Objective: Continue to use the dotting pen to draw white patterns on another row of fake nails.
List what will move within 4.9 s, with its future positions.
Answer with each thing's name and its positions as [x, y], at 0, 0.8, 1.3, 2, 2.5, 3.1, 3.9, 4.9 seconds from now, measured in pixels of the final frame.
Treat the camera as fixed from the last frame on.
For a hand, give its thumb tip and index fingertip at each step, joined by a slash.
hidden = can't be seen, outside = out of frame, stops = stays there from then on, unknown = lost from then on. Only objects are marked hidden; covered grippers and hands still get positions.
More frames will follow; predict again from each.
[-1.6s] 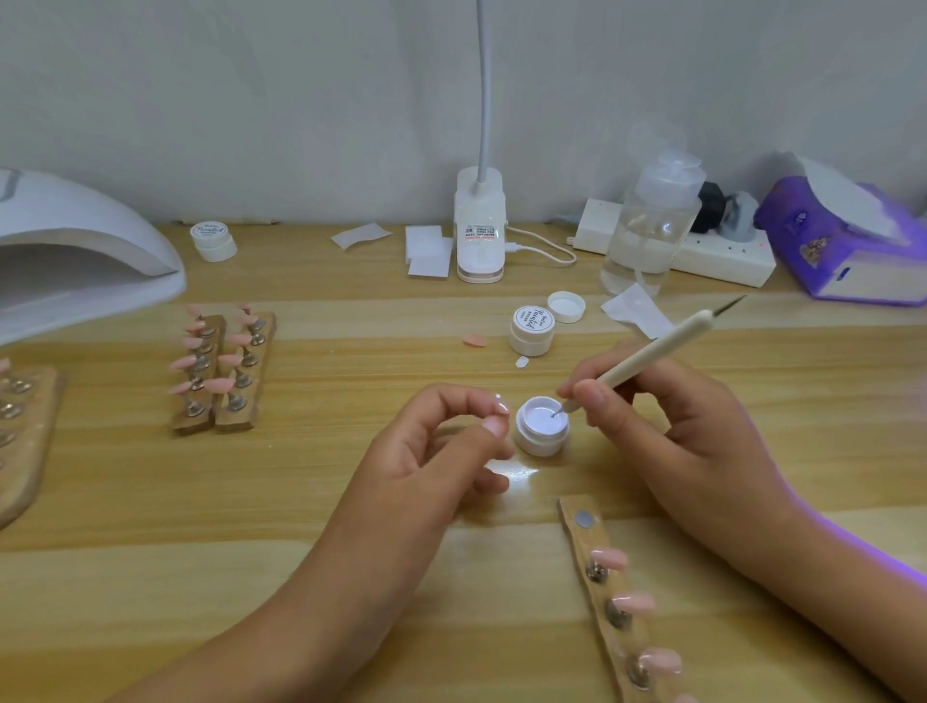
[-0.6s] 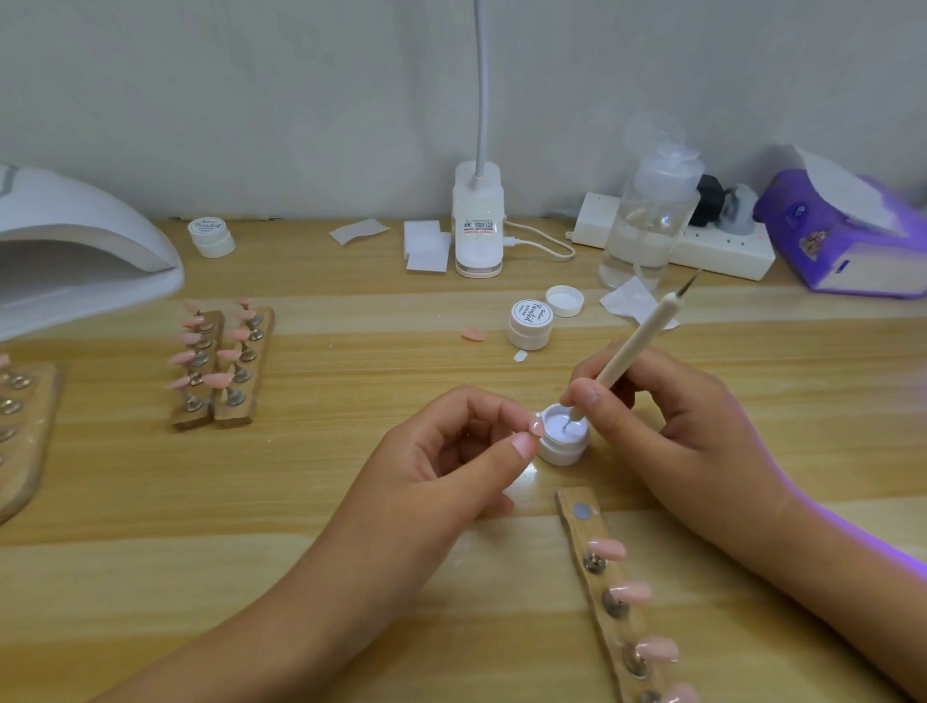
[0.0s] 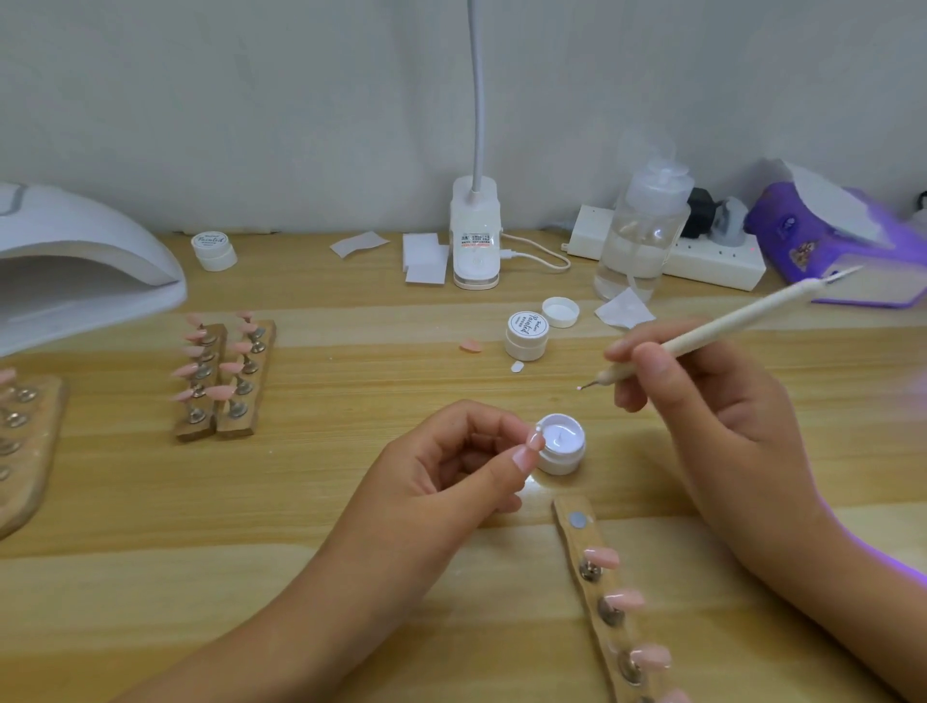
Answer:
cream dotting pen: [713, 330] [736, 458] [727, 459] [731, 464] [727, 466] [726, 464] [729, 462] [729, 451]
small pink fake nail on metal stand: [535, 439] [543, 448] [553, 457] [555, 460] [555, 461] [555, 461] [558, 462] [539, 444]
left hand: [540, 458]/[548, 453] [551, 469]/[549, 463] [562, 485]/[557, 473] [556, 484]/[561, 474] [560, 486]/[559, 480] [557, 486]/[558, 478] [559, 488]/[561, 482] [540, 465]/[546, 457]
right hand: [641, 352]/[614, 360] [631, 433]/[654, 451] [618, 430]/[649, 456] [615, 433]/[650, 457] [607, 434]/[642, 458] [604, 435]/[639, 458] [620, 428]/[643, 455] [634, 429]/[626, 408]

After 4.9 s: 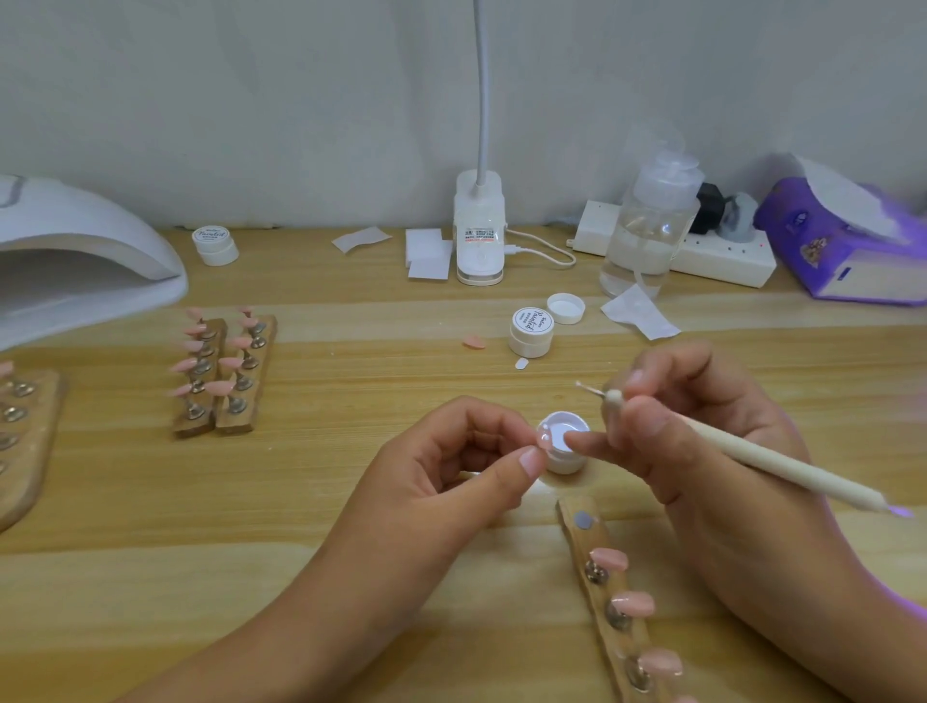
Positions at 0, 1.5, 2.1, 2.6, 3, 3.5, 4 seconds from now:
cream dotting pen: [744, 451] [654, 369] [752, 393] [762, 485] [752, 485] [748, 489] [744, 490]
left hand: [546, 464]/[552, 455] [542, 460]/[547, 454] [542, 455]/[541, 443] [545, 461]/[554, 454] [562, 478]/[557, 464] [562, 478]/[556, 466] [553, 476]/[551, 464]
right hand: [645, 427]/[636, 405] [573, 410]/[577, 425] [648, 424]/[654, 409] [622, 455]/[658, 456] [608, 450]/[647, 452] [606, 462]/[653, 468] [596, 459]/[642, 464]

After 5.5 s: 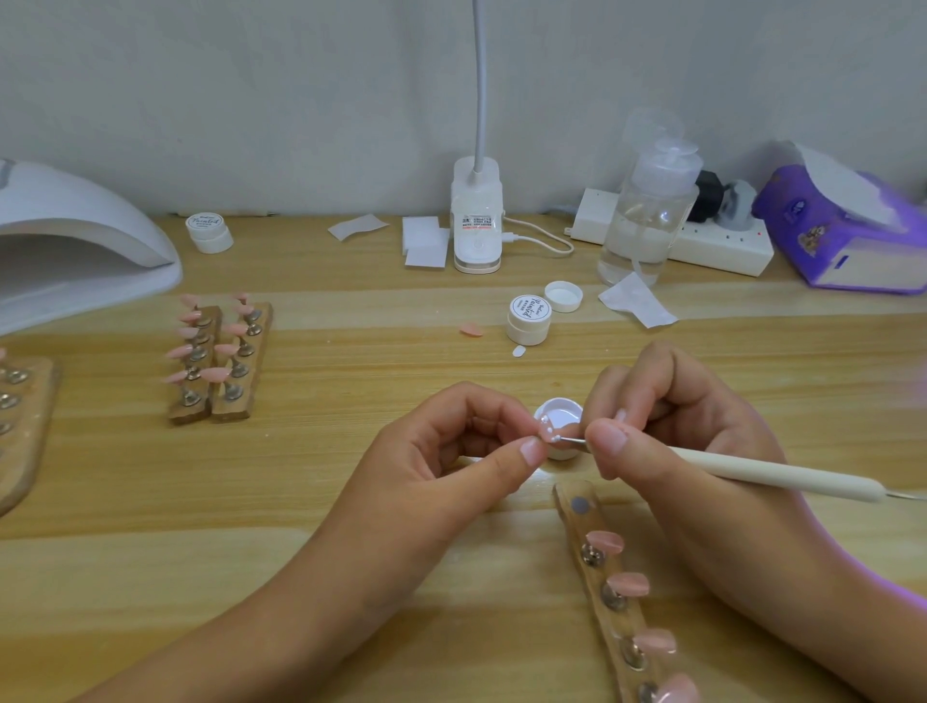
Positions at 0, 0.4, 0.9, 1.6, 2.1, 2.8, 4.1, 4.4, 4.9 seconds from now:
cream dotting pen: [736, 468] [733, 467] [739, 476] [776, 370] [749, 299] [660, 336] [751, 365] [733, 372] [724, 381]
small pink fake nail on metal stand: [546, 432] [546, 432] [547, 431] [591, 471] [587, 485] stops
pink fake nail on metal stand: [601, 545] [601, 545] [601, 545] [601, 545] [601, 545] [472, 375] [528, 407] [526, 415] [544, 425]
left hand: [556, 462]/[549, 448] [545, 454]/[549, 446] [554, 458]/[551, 444] [606, 493]/[602, 476] [595, 546]/[598, 515] [527, 418]/[499, 398] [544, 443]/[537, 421] [529, 436]/[544, 429] [551, 453]/[557, 436]
right hand: [596, 437]/[636, 443] [595, 436]/[639, 441] [602, 441]/[630, 440] [671, 314]/[694, 334] [657, 322]/[631, 310] [600, 370]/[587, 378] [674, 375]/[658, 370] [651, 380]/[655, 383] [644, 388]/[631, 392]

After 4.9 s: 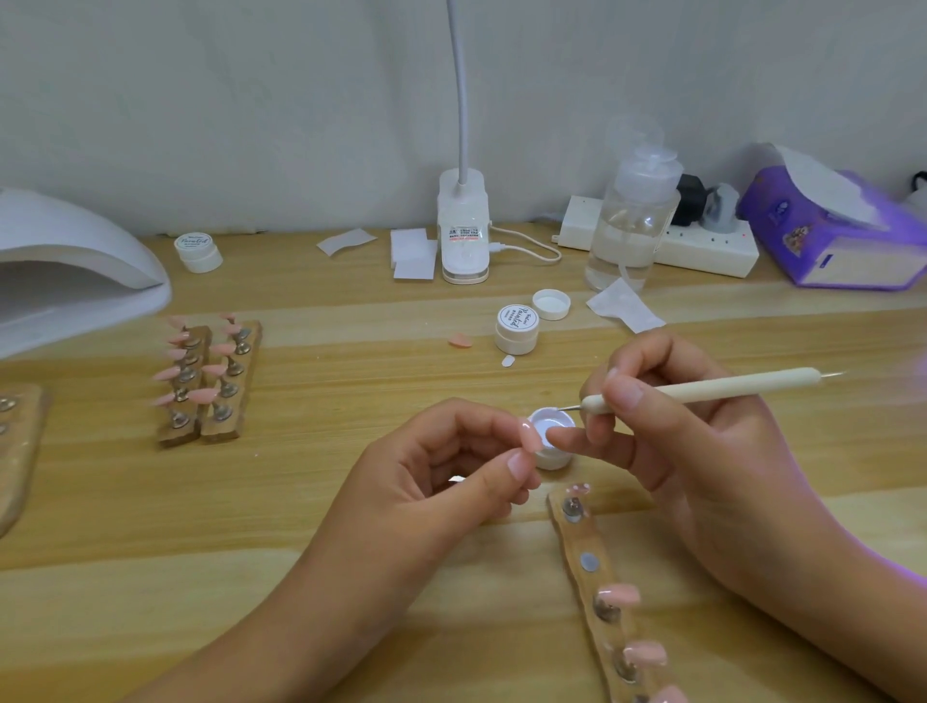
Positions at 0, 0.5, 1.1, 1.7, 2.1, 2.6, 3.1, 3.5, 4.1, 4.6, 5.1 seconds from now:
cream dotting pen: [702, 390] [715, 417] [707, 422] [700, 424] [705, 424] [699, 427] [719, 411] [657, 350] [656, 350] [709, 395] [701, 406]
pink fake nail on metal stand: [529, 438] [541, 450] [543, 452] [543, 455] [544, 455] [543, 457] [538, 448] [518, 428] [507, 422] [529, 442] [536, 451]
left hand: [535, 467]/[542, 449] [541, 471]/[552, 460] [542, 471]/[553, 460] [539, 475]/[551, 463] [540, 476]/[552, 469] [541, 475]/[552, 467] [533, 471]/[549, 457] [521, 453]/[531, 426] [533, 453]/[524, 430] [535, 465]/[542, 449] [539, 472]/[548, 458]
right hand: [622, 399]/[614, 402] [620, 405]/[632, 422] [611, 403]/[633, 425] [589, 414]/[634, 429] [598, 411]/[637, 431] [590, 417]/[626, 431] [630, 399]/[622, 369] [610, 395]/[576, 398] [604, 391]/[571, 389] [630, 408]/[628, 395] [616, 408]/[622, 416]

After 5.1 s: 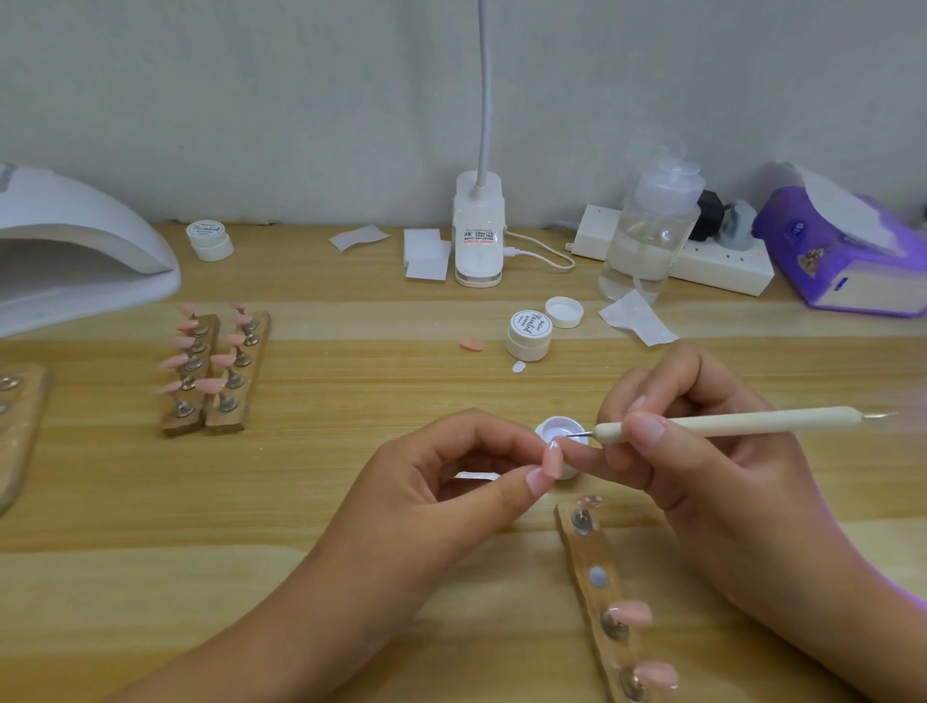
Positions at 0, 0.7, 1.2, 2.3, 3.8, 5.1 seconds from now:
cream dotting pen: [729, 425] [722, 431] [721, 430] [719, 430] [637, 381] [718, 419]
pink fake nail on metal stand: [552, 461] [553, 463] [554, 463] [552, 465] [538, 447] [548, 456]
right hand: [641, 422]/[642, 430] [634, 434]/[635, 433] [632, 429]/[635, 431] [634, 435]/[635, 434] [581, 417]/[570, 429] [639, 425]/[644, 441]

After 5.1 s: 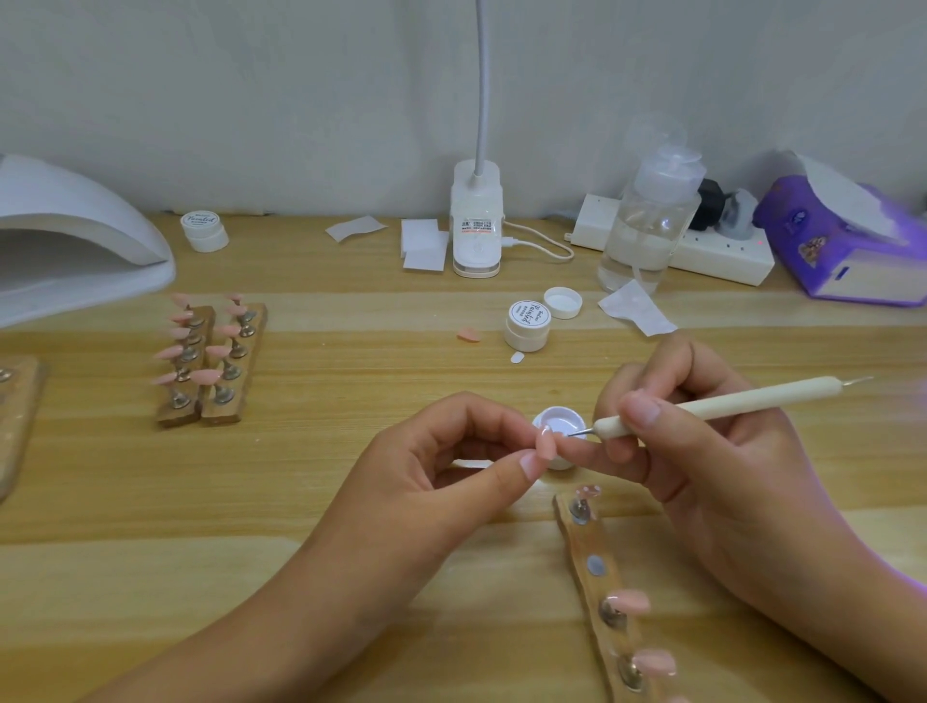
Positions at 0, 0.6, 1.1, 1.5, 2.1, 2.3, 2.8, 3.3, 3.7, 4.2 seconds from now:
cream dotting pen: [718, 406] [713, 413] [712, 413] [726, 327] [647, 365] [642, 366] [710, 333] [718, 390] [712, 400] [721, 402]
right hand: [639, 413]/[644, 429] [625, 409]/[632, 421] [628, 413]/[635, 424] [677, 345]/[632, 335] [586, 401]/[575, 413] [585, 401]/[573, 413] [647, 357]/[633, 347] [653, 404]/[634, 393] [634, 401]/[628, 410] [621, 408]/[614, 401]

